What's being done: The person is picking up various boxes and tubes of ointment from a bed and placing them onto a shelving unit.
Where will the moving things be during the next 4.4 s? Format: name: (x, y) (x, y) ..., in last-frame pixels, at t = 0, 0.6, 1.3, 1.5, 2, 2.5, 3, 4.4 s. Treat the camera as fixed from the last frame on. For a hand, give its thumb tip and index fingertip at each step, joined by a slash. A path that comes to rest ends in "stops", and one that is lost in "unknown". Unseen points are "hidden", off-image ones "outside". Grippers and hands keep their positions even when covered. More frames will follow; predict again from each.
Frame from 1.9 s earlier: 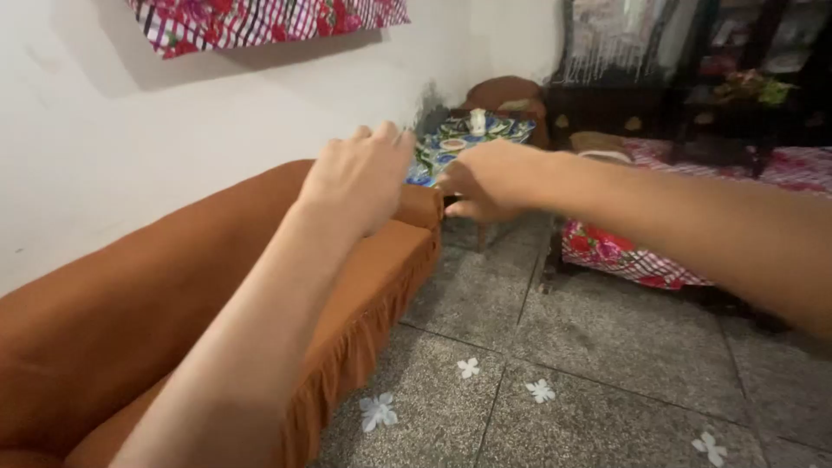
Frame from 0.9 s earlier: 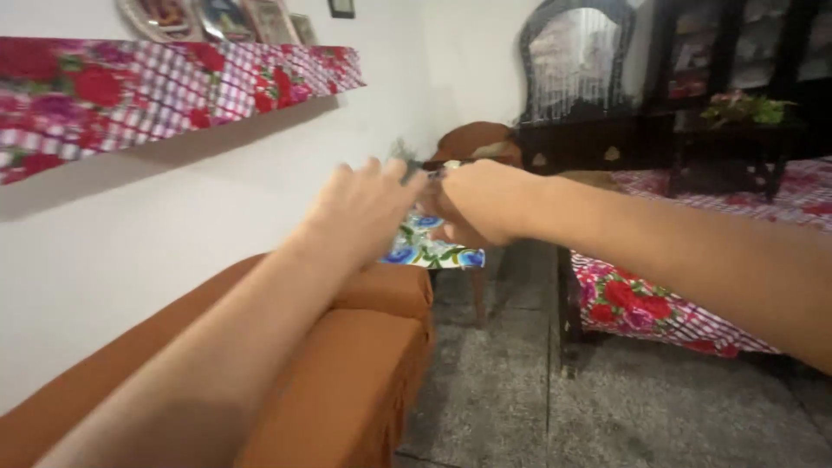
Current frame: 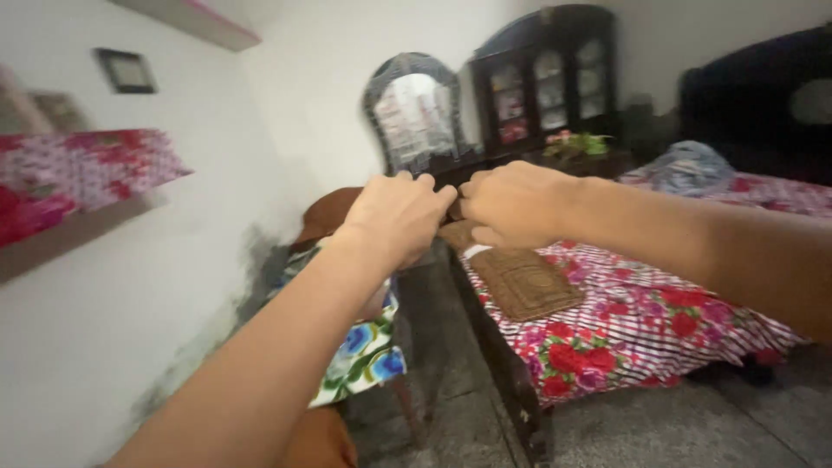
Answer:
left hand: (426, 219)/(437, 201) (573, 162)/(579, 149) (733, 105)/(734, 103) (738, 104)/(736, 105) (702, 96)/(699, 91) (675, 114)/(672, 113) (656, 125)/(653, 126) (665, 290)/(657, 272)
right hand: (481, 237)/(478, 215) (617, 175)/(610, 154) (757, 140)/(740, 112) (768, 132)/(749, 109) (717, 103)/(718, 91) (688, 128)/(685, 118) (665, 132)/(658, 120) (663, 286)/(662, 267)

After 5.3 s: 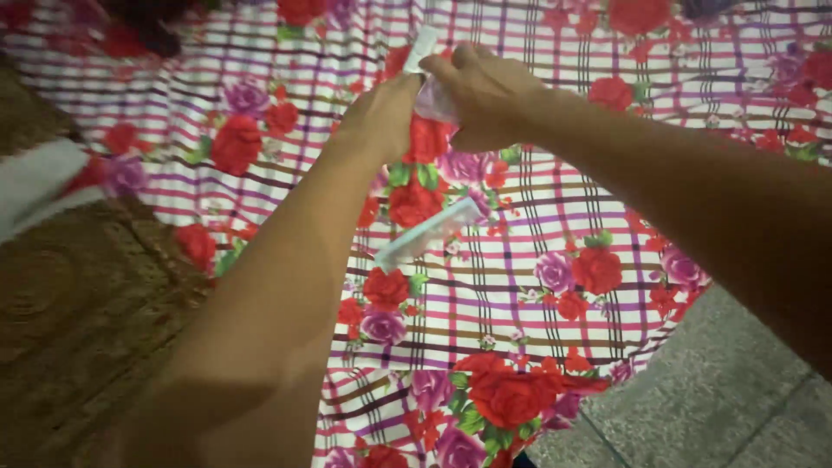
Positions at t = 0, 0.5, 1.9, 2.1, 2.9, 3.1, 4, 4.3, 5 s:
pink talcum powder tin: (435, 100) outside hidden hidden hidden hidden hidden hidden hidden
left hand: (391, 123)/(411, 92) outside unknown
right hand: (465, 144)/(426, 63) outside unknown

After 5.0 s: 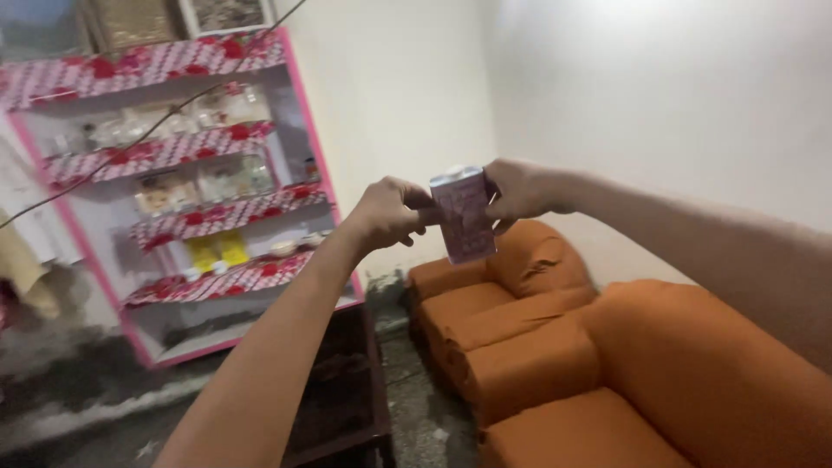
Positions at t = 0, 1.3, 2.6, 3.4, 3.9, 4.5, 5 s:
pink talcum powder tin: (464, 216) (346, 184) (344, 160) (306, 155) (293, 157) stops
left hand: (448, 217)/(436, 216) (342, 205)/(336, 206) (336, 177)/(330, 178) (294, 165)/(287, 165) (284, 166)/(280, 171) (288, 170)/(282, 171) (293, 170)/(288, 172)
right hand: (481, 220)/(468, 212) (361, 206)/(358, 201) (345, 176)/(343, 175) (304, 164)/(301, 160) (300, 164)/(300, 162) (306, 178)/(299, 167) (304, 176)/(305, 169)

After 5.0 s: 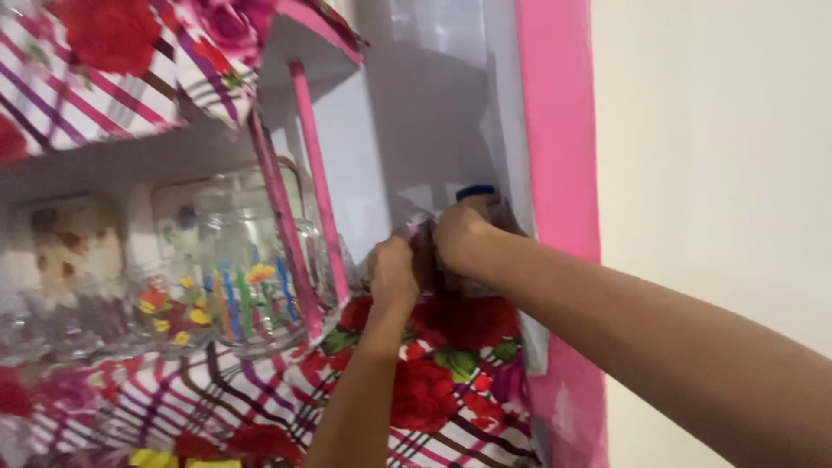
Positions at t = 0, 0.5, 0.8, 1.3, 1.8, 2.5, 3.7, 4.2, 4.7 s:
left hand: (419, 245)/(405, 248) (431, 266)/(411, 254) (422, 277)/(417, 267) (408, 279)/(413, 271) (416, 274)/(421, 259) (415, 267)/(417, 265) (383, 287)/(386, 280) (237, 355)/(220, 358) unknown
right hand: (453, 274)/(458, 246) (478, 287)/(466, 255) (479, 296)/(471, 254) (464, 270)/(463, 245) (468, 277)/(463, 252) (453, 276)/(453, 261) (406, 272)/(403, 265) (273, 347)/(271, 335) unknown

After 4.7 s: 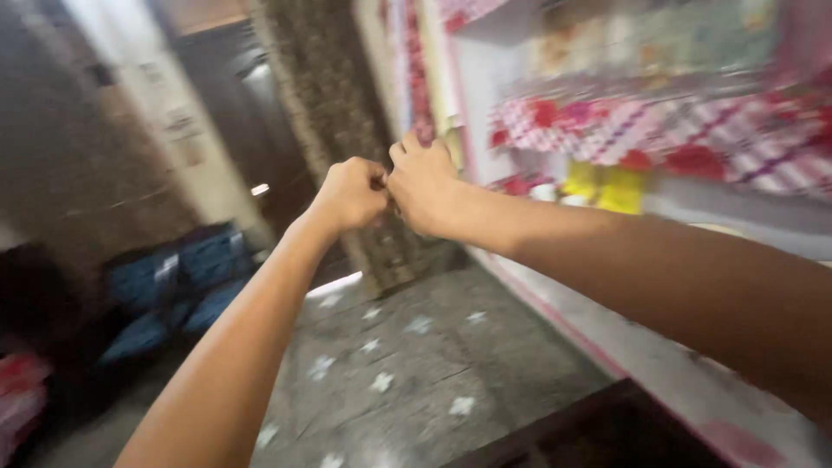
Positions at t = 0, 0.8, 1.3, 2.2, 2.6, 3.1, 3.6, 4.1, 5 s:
left hand: (388, 200)/(389, 195) outside outside unknown
right hand: (407, 216)/(411, 190) outside outside outside outside outside outside outside outside

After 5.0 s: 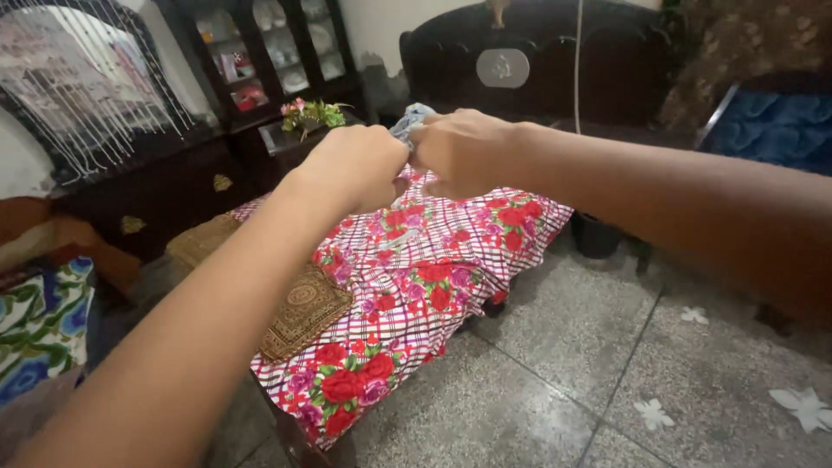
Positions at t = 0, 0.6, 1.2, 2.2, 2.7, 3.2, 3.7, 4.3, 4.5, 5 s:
light blue comb: (406, 239) (406, 239) (406, 239) (406, 239) (406, 239) (404, 256) (408, 259) (385, 229) (375, 209) (336, 143)
left hand: (393, 190)/(380, 177) (362, 139)/(349, 136) (345, 111)/(332, 109) (358, 172)/(351, 170) (374, 229)/(370, 229) (398, 274)/(393, 264) (405, 277)/(398, 266) (378, 240)/(370, 244) (368, 224)/(361, 232) (323, 145)/(317, 147)
right hand: (433, 195)/(419, 168) (382, 146)/(382, 129) (386, 124)/(382, 115) (390, 170)/(390, 163) (402, 231)/(400, 230) (423, 259)/(414, 253) (421, 261)/(419, 258) (402, 231)/(401, 233) (394, 213)/(397, 213) (345, 148)/(345, 150)

